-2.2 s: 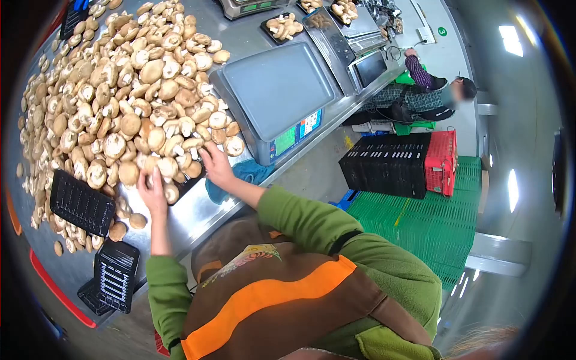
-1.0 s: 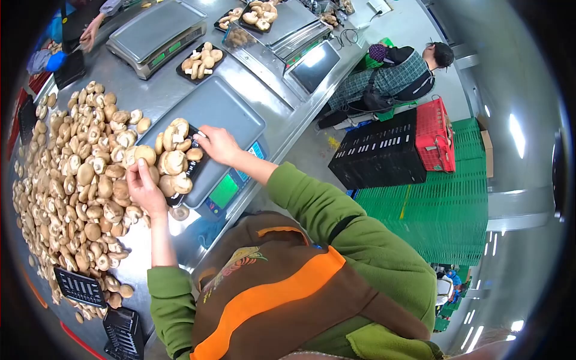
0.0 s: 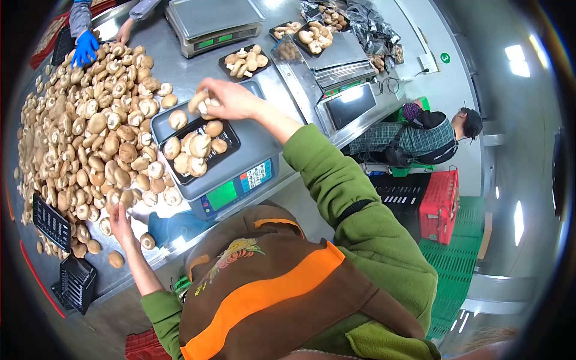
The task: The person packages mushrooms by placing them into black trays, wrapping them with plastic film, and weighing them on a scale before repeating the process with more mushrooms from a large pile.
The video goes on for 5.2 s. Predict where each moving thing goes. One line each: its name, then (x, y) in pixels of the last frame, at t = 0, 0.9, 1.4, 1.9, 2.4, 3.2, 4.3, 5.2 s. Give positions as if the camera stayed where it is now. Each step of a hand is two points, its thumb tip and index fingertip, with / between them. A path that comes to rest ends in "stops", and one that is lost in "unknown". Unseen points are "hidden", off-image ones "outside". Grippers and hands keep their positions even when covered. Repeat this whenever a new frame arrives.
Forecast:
black plastic tray: (200, 148) (200, 148) (200, 148) (213, 142) (219, 132) (308, 125) (301, 148) (295, 153)
pale round mushroom: (178, 119) (178, 119) (175, 119) (222, 103) (238, 113) hidden hidden hidden
left hand: (118, 203)/(120, 204) (111, 210)/(99, 211) (170, 181)/(157, 172) (201, 169)/(176, 141) (205, 160)/(178, 122) (308, 140)/(306, 107) (300, 168)/(289, 132) (314, 160)/(317, 132)
right hand: (207, 111)/(200, 90) (188, 108)/(189, 94) (175, 127)/(174, 114) (224, 105)/(224, 94) (238, 116)/(240, 111) (310, 120)/(312, 118) (313, 135)/(312, 130) (310, 88)/(308, 91)

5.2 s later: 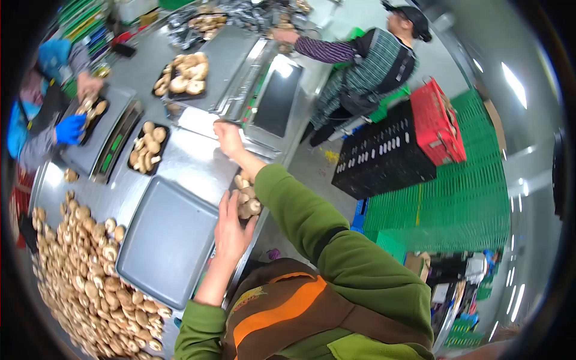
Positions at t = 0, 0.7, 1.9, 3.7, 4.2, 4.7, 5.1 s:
black plastic tray: outside outside (137, 356) (160, 328) (161, 333) (152, 320) (159, 264)
left hand: (253, 220)/(235, 192) (178, 341)/(172, 340) outside (133, 356)/(129, 344) (132, 346)/(121, 335) (131, 329)/(113, 318) (137, 279)/(121, 271)
right hand: (215, 129)/(215, 132) (151, 218)/(157, 213) (127, 357)/(123, 347) (156, 321)/(152, 308) (164, 325)/(154, 317) (159, 306)/(149, 299) (173, 238)/(168, 229)

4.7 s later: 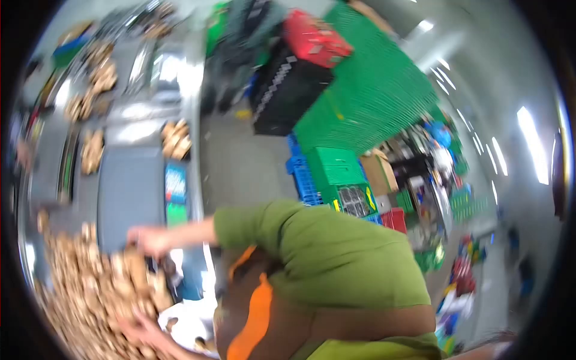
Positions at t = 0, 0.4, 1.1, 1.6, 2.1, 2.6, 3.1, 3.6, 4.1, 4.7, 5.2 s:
black plastic tray: (144, 281) (125, 206) (128, 202) (128, 202) (128, 202) (128, 202) (126, 206) (136, 125) (147, 138) (143, 133) (143, 133)
brown mushroom: hidden hidden hidden hidden (144, 310) (126, 210) (124, 215) (133, 122) (147, 139) hidden hidden
left hand: (130, 304)/(113, 308) (110, 220)/(97, 227) (143, 316)/(144, 325) (144, 323)/(148, 330) (132, 312)/(135, 310) (130, 203)/(113, 210) (140, 210)/(108, 224) (138, 126)/(116, 119) (148, 145)/(133, 141) (132, 199)/(113, 193) (211, 288)/(202, 286)
right hand: (139, 250)/(129, 248) (130, 181)/(125, 179) (153, 138)/(151, 138) (148, 144)/(145, 145) (157, 145)/(154, 146) (144, 160)/(141, 162) (115, 201)/(106, 182) (128, 115)/(131, 110) (137, 129)/(138, 120) (144, 126)/(142, 125) (130, 278)/(128, 275)

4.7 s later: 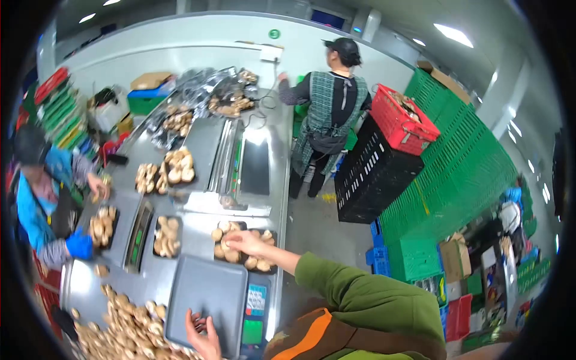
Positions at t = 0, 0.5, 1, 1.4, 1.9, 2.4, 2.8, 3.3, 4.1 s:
left hand: (211, 320)/(190, 310) outside outside outside outside outside outside unknown
right hand: (227, 243)/(225, 238) outside unknown

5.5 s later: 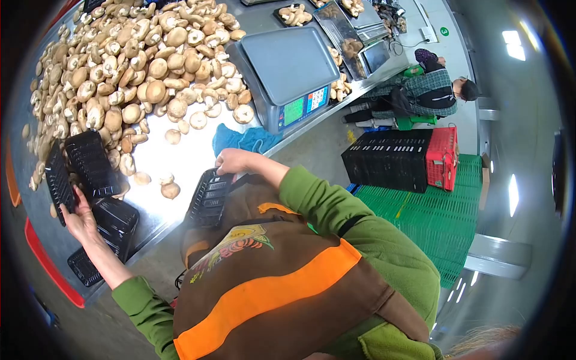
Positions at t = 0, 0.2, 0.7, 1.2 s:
black plastic tray: (210, 198) (192, 185) (210, 150) (204, 130)
left hand: (61, 202)/(67, 188) (76, 195)/(85, 182) (159, 193)/(166, 196) (141, 145)/(156, 147)
right hand: (217, 171)/(220, 172) (203, 157)/(207, 152) (235, 129)/(237, 126) (230, 116)/(230, 117)

